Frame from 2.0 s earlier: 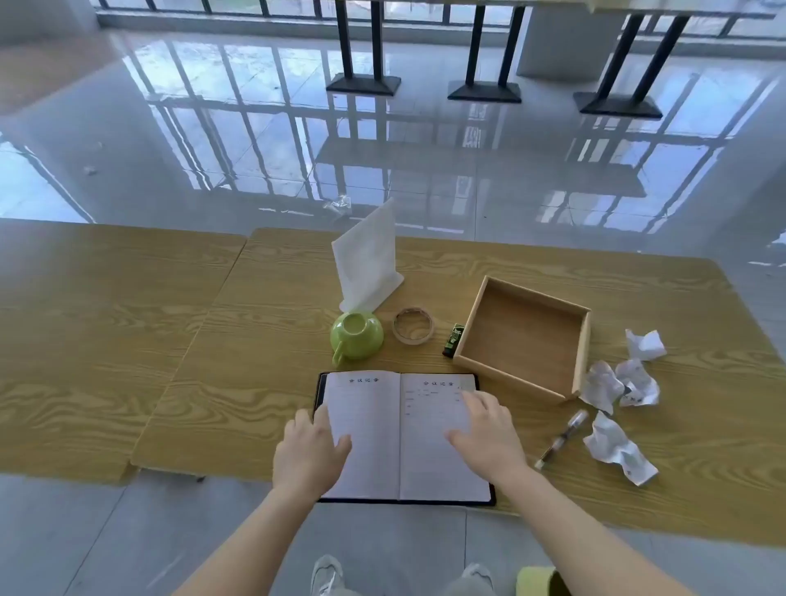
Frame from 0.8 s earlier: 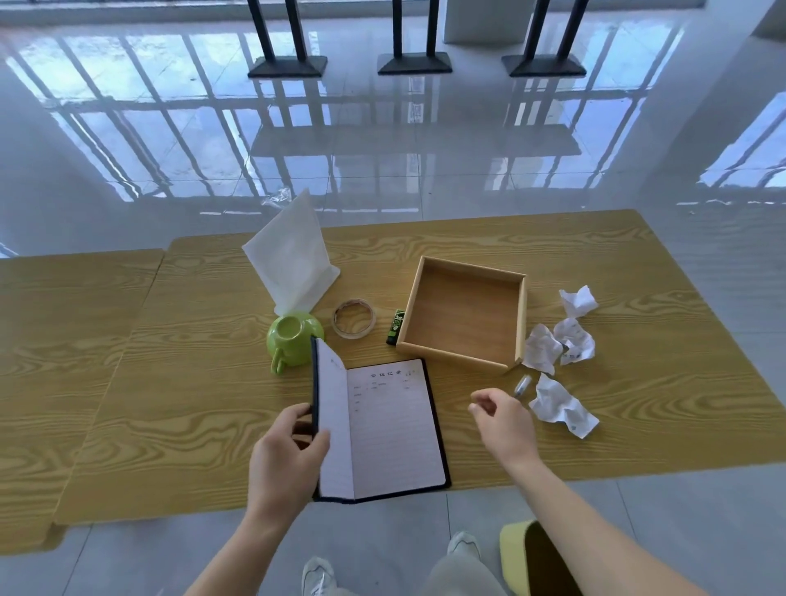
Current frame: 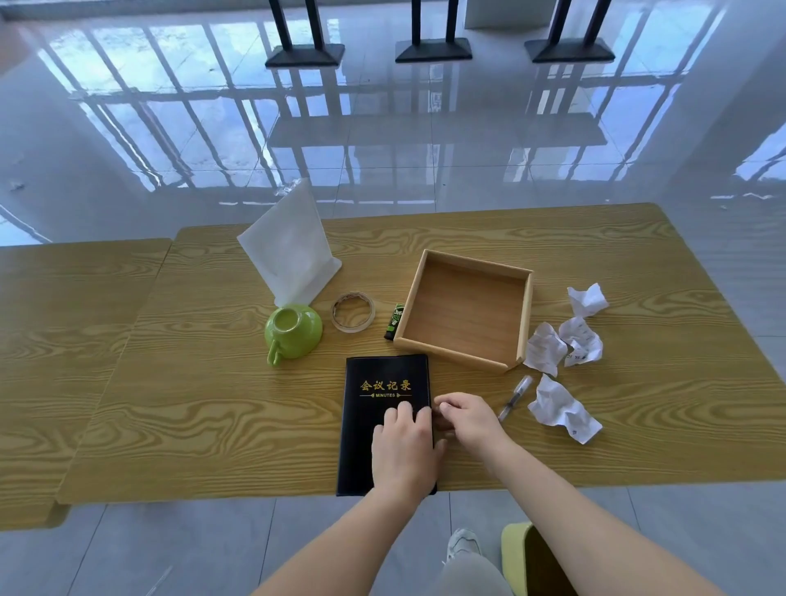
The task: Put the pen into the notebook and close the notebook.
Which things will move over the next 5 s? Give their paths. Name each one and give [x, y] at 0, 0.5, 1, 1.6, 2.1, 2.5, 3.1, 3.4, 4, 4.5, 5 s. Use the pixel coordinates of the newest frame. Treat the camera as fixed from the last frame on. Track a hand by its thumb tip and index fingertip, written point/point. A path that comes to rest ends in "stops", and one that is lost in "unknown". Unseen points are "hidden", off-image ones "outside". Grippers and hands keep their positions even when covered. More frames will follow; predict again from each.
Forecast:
black notebook: [387, 424] [387, 422] [352, 402] [352, 392] [350, 400] [345, 399] [328, 403] [311, 408] [311, 412] [330, 404] [342, 404]
pen: [512, 402] [512, 402] [512, 402] [512, 402] [503, 416] [488, 417] [381, 397] [329, 399] hidden hidden hidden
left hand: [440, 433]/[427, 412] [393, 503]/[385, 442] [362, 465]/[353, 414] [383, 411]/[357, 391] [393, 408]/[359, 372] [381, 406]/[369, 386] [292, 396]/[304, 361] [254, 407]/[272, 369] [268, 408]/[272, 359] [342, 402]/[328, 362] [378, 411]/[372, 385]
right hand: [445, 404]/[433, 400] [423, 406]/[427, 388] [387, 405]/[384, 383] [504, 390]/[514, 401] [503, 416]/[510, 413] [486, 419]/[491, 408] [379, 402]/[380, 387] [331, 400]/[334, 390] [335, 406]/[321, 403] [394, 386]/[382, 391] [386, 376]/[385, 402]

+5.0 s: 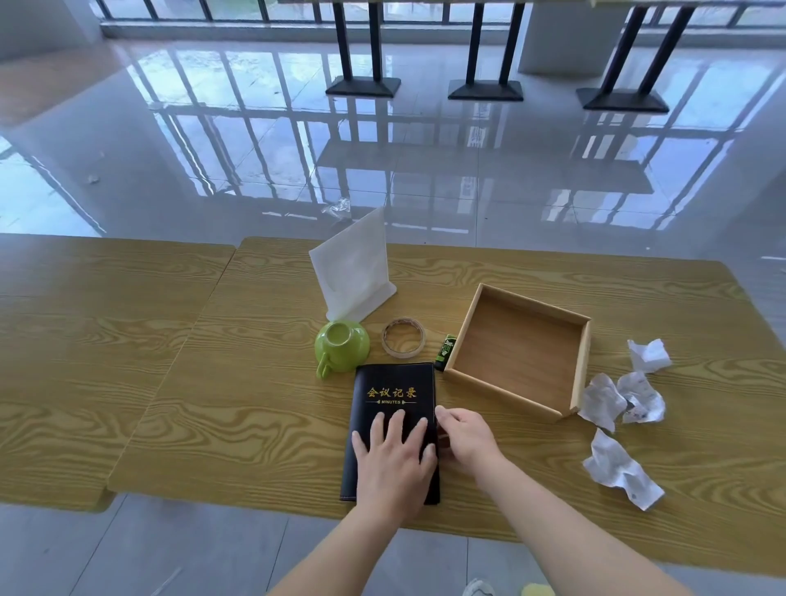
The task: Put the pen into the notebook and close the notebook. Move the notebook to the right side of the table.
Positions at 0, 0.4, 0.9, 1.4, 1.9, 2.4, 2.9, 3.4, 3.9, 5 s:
black notebook: [393, 430] [396, 432] [398, 434] [416, 414] [475, 386] [507, 357] [588, 359] [712, 377] [762, 389] [730, 366]
left hand: [430, 443]/[423, 415] [381, 450]/[363, 417] [389, 454]/[365, 415] [410, 437]/[382, 389] [477, 408]/[446, 358] [497, 369]/[480, 319] [577, 363]/[570, 311] [715, 379]/[699, 328] [764, 398]/[748, 351] [756, 419]/[757, 366]
right hand: [437, 408]/[433, 434] [419, 423]/[436, 414] [421, 430]/[438, 421] [446, 411]/[457, 401] [511, 383]/[524, 373] [535, 357]/[565, 340] [620, 365]/[643, 364] [761, 383]/[783, 379] outside [783, 401]/[770, 367]

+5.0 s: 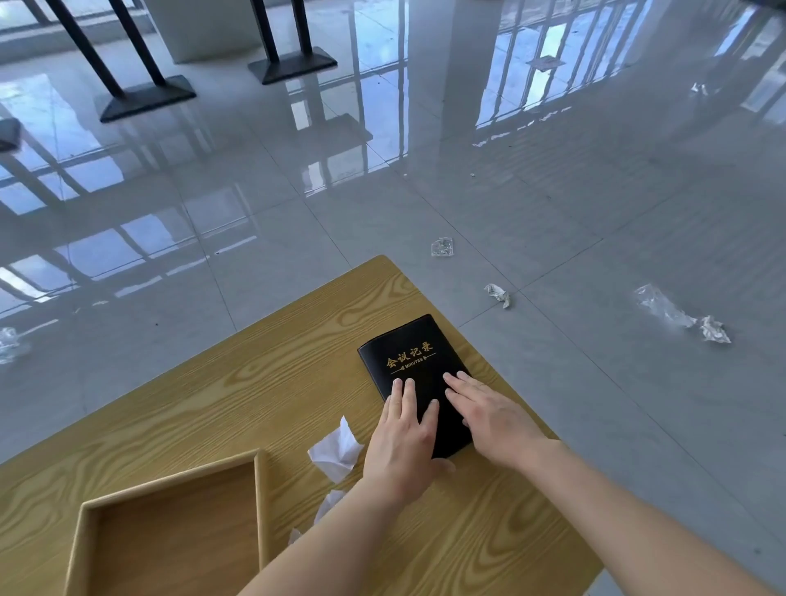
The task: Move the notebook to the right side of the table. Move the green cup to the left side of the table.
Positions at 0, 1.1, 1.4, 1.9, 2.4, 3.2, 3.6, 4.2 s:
black notebook: [424, 383] [393, 319] [390, 316] [392, 316] [389, 307] [389, 307] [389, 307] hidden
left hand: [454, 457]/[433, 390] [423, 360]/[403, 321] [420, 357]/[400, 319] [412, 351]/[393, 315] [296, 435]/[263, 388] outside outside outside
right hand: [469, 409]/[445, 377] [427, 333]/[414, 316] [425, 330]/[411, 314] [425, 332]/[417, 316] [332, 397]/[320, 365] outside outside outside

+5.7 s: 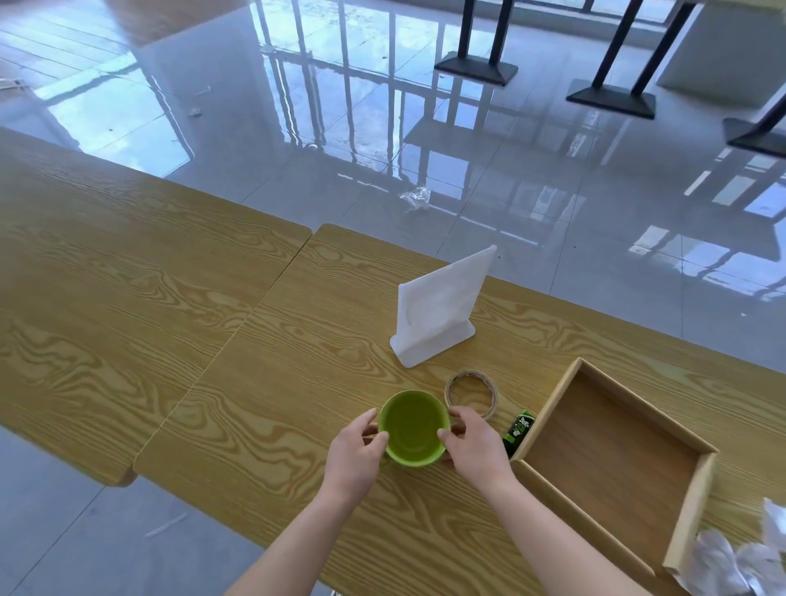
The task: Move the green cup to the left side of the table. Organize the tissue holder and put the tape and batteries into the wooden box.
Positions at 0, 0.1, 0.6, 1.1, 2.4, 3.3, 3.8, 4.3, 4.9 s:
green cup: [413, 428] [412, 427] [402, 428] [326, 415] [210, 397] [202, 394] stops
left hand: [385, 432]/[375, 407] [385, 435]/[387, 411] [376, 441]/[386, 417] [299, 428]/[305, 410] [167, 413]/[167, 387] [174, 409]/[163, 375] [265, 387]/[262, 352] [378, 364]/[370, 324] [417, 320]/[418, 324]
right hand: [440, 426]/[447, 406] [441, 428]/[446, 407] [433, 424]/[431, 403] [355, 407]/[346, 388] [237, 382]/[238, 365] [242, 380]/[249, 364] [329, 378]/[333, 365] [450, 408]/[450, 395] [526, 435]/[541, 433]

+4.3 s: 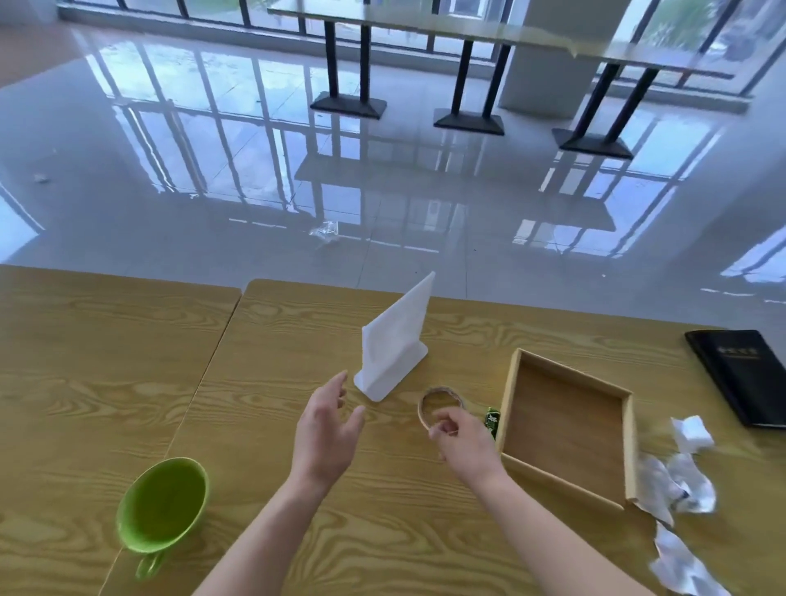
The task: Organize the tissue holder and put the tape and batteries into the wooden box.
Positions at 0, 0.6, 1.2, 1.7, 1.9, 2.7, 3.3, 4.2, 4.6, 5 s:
white tissue holder: [394, 339] [394, 341] [400, 373] [373, 369] [351, 361] [278, 325] [265, 307] [255, 294] [254, 295] [246, 292]
roll of clear tape: [442, 409] [442, 409] [442, 409] [413, 400] [392, 391] [327, 354] [312, 340] [299, 333] stops
green and black battery pack: [491, 423] [491, 423] [488, 429] [443, 416] [420, 407] [354, 365] [336, 351] [330, 349] stops
shallow wooden box: [567, 428] [572, 426] [566, 441] [515, 425] [493, 411] [420, 364] [402, 353] [393, 360] stops
left hand: [360, 408]/[342, 371] [386, 356]/[389, 359] [399, 404]/[405, 368] [368, 401]/[377, 358] [343, 393]/[353, 355] [265, 345]/[272, 316] [245, 326]/[254, 303] [223, 292]/[221, 279] [220, 295]/[223, 288] [207, 290]/[214, 286]
right hand: [435, 429]/[431, 416] [501, 430]/[511, 424] [495, 454]/[504, 454] [447, 443]/[454, 441] [425, 433]/[432, 432] [354, 385]/[362, 382] [337, 370]/[344, 368] [282, 260]/[298, 255] [233, 243]/[241, 232] [228, 237]/[237, 232]

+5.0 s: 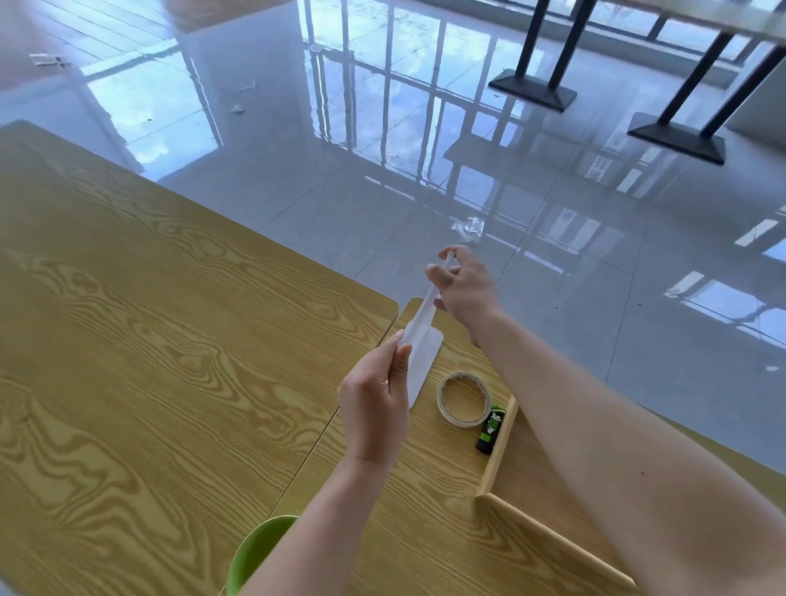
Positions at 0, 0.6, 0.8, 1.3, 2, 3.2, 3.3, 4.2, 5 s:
roll of clear tape: [463, 399] [463, 399] [463, 399] [463, 399] [462, 398] [484, 410] [487, 415] [576, 442] [562, 429]
green and black battery pack: [490, 430] [490, 430] [490, 430] [490, 430] [490, 430] [536, 426] [533, 425] [529, 406] [529, 406]
left hand: [402, 344]/[405, 333] [398, 342]/[401, 330] [399, 341]/[399, 329] [422, 446]/[424, 424] [452, 416]/[457, 423] [479, 448]/[482, 448] [482, 451]/[486, 454] [538, 462]/[556, 447] [528, 423]/[526, 422]
right hand: [429, 262]/[436, 256] [425, 260]/[434, 254] [424, 258]/[433, 251] [482, 346]/[485, 339] [514, 441]/[515, 434] [536, 436]/[537, 397] [531, 438]/[535, 397] [595, 450]/[596, 442] [557, 453]/[591, 420]

